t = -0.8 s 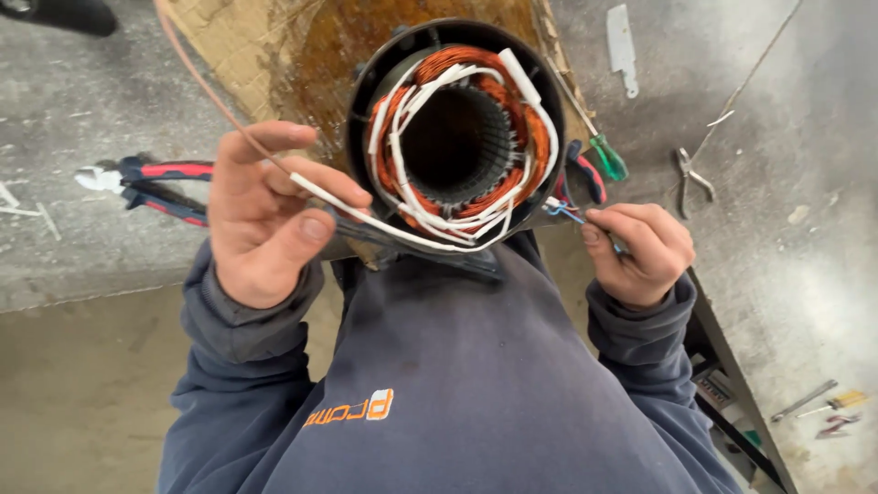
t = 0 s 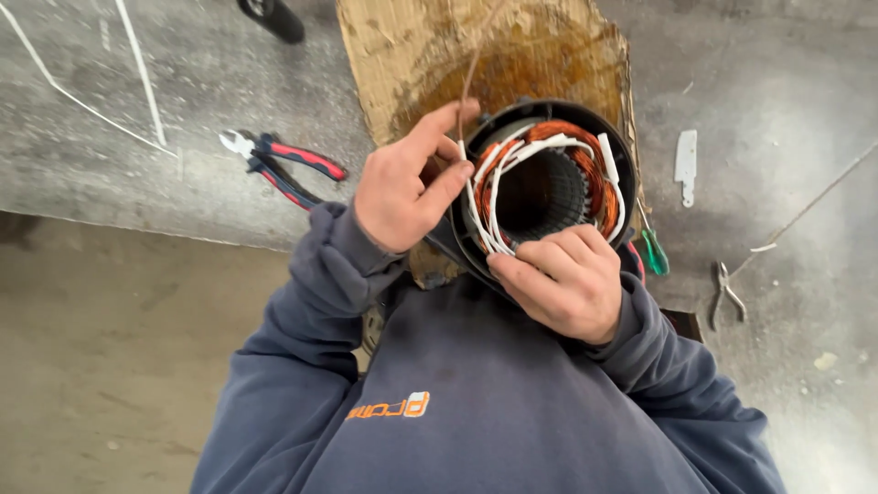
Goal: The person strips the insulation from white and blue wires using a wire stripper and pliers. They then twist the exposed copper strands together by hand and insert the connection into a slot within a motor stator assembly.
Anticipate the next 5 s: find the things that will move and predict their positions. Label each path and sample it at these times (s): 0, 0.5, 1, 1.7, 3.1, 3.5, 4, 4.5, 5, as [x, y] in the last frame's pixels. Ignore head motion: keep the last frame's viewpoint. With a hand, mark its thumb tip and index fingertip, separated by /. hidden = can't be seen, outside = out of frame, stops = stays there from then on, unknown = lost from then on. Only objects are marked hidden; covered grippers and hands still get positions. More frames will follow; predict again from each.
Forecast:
copper lead wire with white sleeve: [462, 148] [476, 147] [461, 211] [414, 196] [502, 130] [510, 141] [518, 169] [502, 141] [467, 173]
left hand: [465, 166]/[466, 100] [476, 156]/[485, 123] [459, 211]/[485, 177] [473, 232]/[475, 215] [502, 150]/[509, 126] [517, 155]/[509, 134] [519, 158]/[499, 148] [512, 165]/[510, 152] [460, 153]/[471, 165]
right hand: [506, 270]/[496, 259] [507, 292]/[501, 277] [566, 302]/[579, 293] [551, 269]/[552, 249] [515, 277]/[524, 269] [510, 286]/[521, 279] [517, 295]/[528, 289] [525, 284]/[540, 275] [560, 291]/[580, 278]

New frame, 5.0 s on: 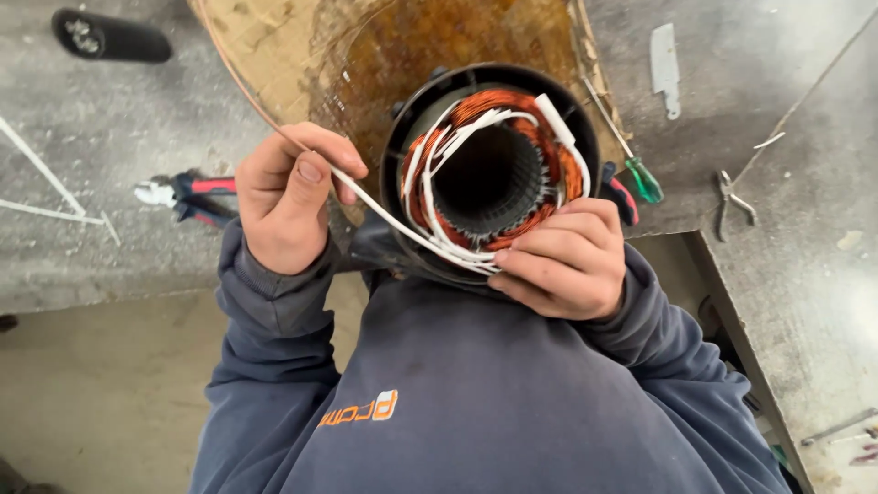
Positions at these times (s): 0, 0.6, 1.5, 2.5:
copper lead wire with white sleeve: [338, 173] [302, 217] [312, 295] [288, 310]
left hand: [314, 156]/[344, 159] [306, 227]/[325, 213] [369, 272]/[365, 267] [433, 295]/[449, 268]
right hand: [488, 266]/[500, 252] [476, 260]/[482, 247] [455, 259]/[453, 244] [477, 267]/[484, 245]

